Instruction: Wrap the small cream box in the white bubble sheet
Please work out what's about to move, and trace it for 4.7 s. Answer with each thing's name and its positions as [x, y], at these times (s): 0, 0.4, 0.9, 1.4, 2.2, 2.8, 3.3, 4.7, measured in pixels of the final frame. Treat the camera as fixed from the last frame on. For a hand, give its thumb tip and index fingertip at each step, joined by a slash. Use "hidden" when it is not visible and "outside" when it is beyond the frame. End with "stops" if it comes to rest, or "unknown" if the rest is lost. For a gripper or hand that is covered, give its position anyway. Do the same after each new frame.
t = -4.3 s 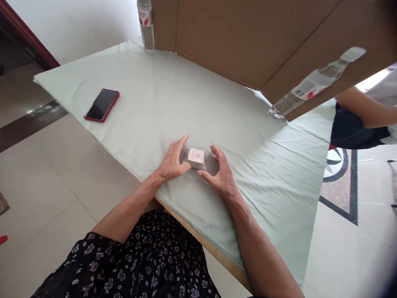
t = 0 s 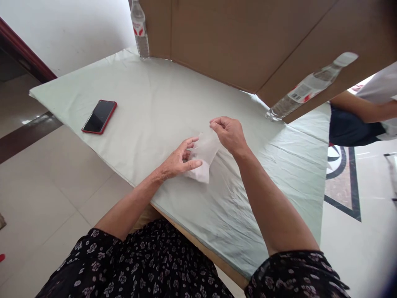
small cream box with red print: [199, 171] [200, 171] [200, 171] [200, 165] [200, 165] [236, 166] [249, 175] [249, 175]
white bubble wrap sheet: [202, 159] [200, 159] [204, 161] [204, 152] [200, 167] [194, 166] stops
left hand: [203, 163]/[200, 140] [196, 152]/[198, 149] [199, 163]/[192, 155] [174, 151]/[175, 149] [189, 160]/[193, 154] [188, 171]/[194, 153] [187, 169]/[192, 151] [182, 180]/[187, 155]
right hand: [212, 124]/[209, 128] [205, 148]/[212, 152] [218, 156]/[217, 161] [227, 154]/[230, 146] [201, 207]/[195, 200] [231, 171]/[235, 157] [205, 181]/[209, 159] [194, 163]/[192, 150]

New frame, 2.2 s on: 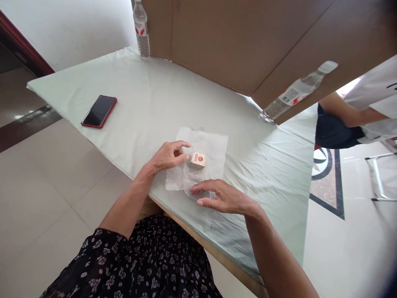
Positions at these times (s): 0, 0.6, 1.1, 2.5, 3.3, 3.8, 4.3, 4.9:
small cream box with red print: [198, 161] [231, 161] [243, 170] [243, 170] [241, 168] [198, 156] [194, 157] [194, 158]
left hand: [187, 155]/[191, 149] [186, 166]/[192, 149] [185, 164]/[190, 147] [180, 175]/[185, 151] [179, 173]/[184, 150] stops
right hand: [198, 197]/[192, 191] [226, 166]/[230, 154] [202, 175]/[206, 154] [192, 158]/[190, 146] [240, 174]/[245, 162] [198, 161]/[197, 148] [194, 162]/[192, 150] [196, 172]/[196, 158]

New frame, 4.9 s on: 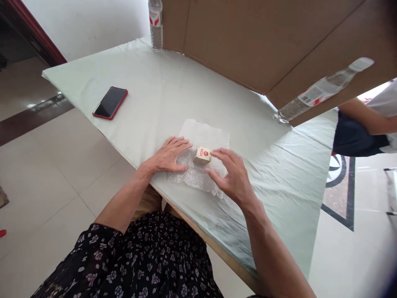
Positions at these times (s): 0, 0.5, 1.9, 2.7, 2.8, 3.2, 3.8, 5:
white bubble wrap sheet: [200, 157] [201, 155] [205, 146] [204, 145] [205, 145] [205, 144] [203, 145] [208, 145]
left hand: [185, 168]/[193, 146] [190, 186]/[198, 162] [203, 152]/[199, 154] [202, 152]/[199, 154] [201, 152]/[199, 153] [187, 148]/[187, 144] [189, 151]/[181, 149] [197, 150]/[194, 148]
right hand: [205, 170]/[205, 155] [205, 182]/[201, 182] [214, 155]/[215, 159] [208, 160]/[202, 158] [205, 161]/[199, 158] [201, 161]/[197, 156] stops

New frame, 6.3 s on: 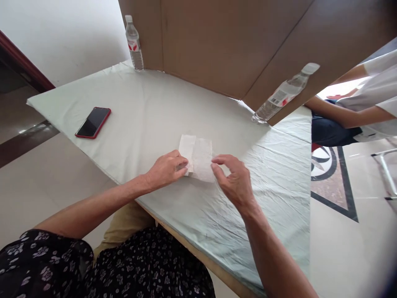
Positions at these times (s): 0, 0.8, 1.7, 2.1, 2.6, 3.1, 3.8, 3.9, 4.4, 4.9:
white bubble wrap sheet: [196, 158] [195, 158] [190, 154] [187, 152] [187, 153] [187, 155] [187, 166] [188, 167] [184, 174] [187, 167]
left hand: [184, 168]/[186, 167] [184, 167]/[187, 167] [186, 168]/[191, 160] [187, 166]/[188, 153] [185, 167]/[190, 161] [186, 168]/[194, 160] [186, 167]/[182, 147] [187, 169]/[186, 151] [177, 177]/[184, 166] [185, 166]/[181, 165]
right hand: [208, 165]/[205, 164] [201, 165]/[212, 152] [189, 159]/[203, 146] [193, 171]/[191, 148] [201, 153]/[206, 147] [188, 149]/[194, 149] [188, 163]/[186, 163] [189, 165]/[186, 165] [188, 179]/[185, 167] [192, 161]/[190, 167]

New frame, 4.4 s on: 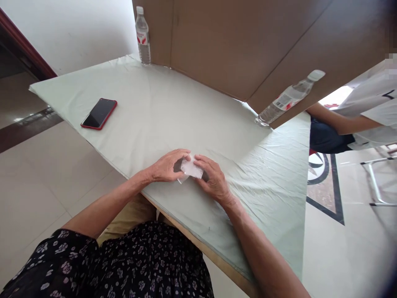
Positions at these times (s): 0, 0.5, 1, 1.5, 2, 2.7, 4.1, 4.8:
small cream box with red print: [192, 170] [194, 166] [195, 164] [195, 165] [194, 161] [191, 159] [192, 154] [192, 154]
white bubble wrap sheet: [191, 169] [194, 162] [196, 160] [195, 161] [194, 159] [191, 159] [192, 154] [192, 154]
left hand: [184, 171]/[191, 161] [193, 161]/[188, 161] [195, 160]/[199, 149] [194, 161]/[198, 153] [193, 153]/[195, 151] [190, 150]/[194, 152] [174, 164]/[172, 150] [166, 171]/[165, 156]
right hand: [194, 174]/[192, 163] [199, 157]/[196, 163] [204, 153]/[198, 155] [202, 147]/[197, 151] [198, 142]/[199, 143] [196, 158]/[192, 158] [214, 164]/[215, 155] [214, 164]/[215, 155]

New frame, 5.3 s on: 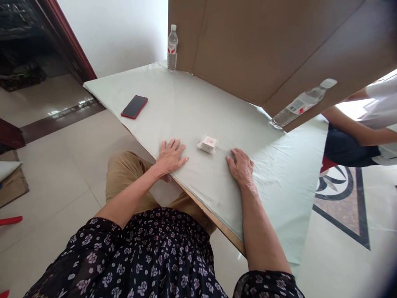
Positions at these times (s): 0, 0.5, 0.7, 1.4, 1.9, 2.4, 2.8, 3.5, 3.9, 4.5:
small cream box with red print: [208, 145] [208, 145] [208, 145] [208, 145] [208, 145] [213, 142] [214, 141] [215, 139] [214, 146] [206, 153]
white bubble wrap sheet: [208, 145] [208, 145] [208, 145] [208, 145] [208, 145] [213, 142] [214, 141] [215, 137] [218, 138] [212, 143]
left hand: [186, 157]/[184, 146] [185, 157]/[184, 147] [191, 142]/[191, 138] [201, 131]/[207, 133] [201, 133]/[211, 132] [207, 144]/[217, 132] [208, 143]/[218, 132] [210, 143]/[220, 127] [217, 138]/[222, 128] [214, 132]/[210, 136]
right hand: [228, 156]/[228, 150] [229, 157]/[230, 151] [229, 157]/[230, 151] [231, 152]/[235, 146] [270, 175]/[274, 174] [212, 147]/[218, 132] [220, 141]/[221, 136] [223, 126]/[220, 129] [233, 119]/[229, 122] [276, 117]/[285, 117]

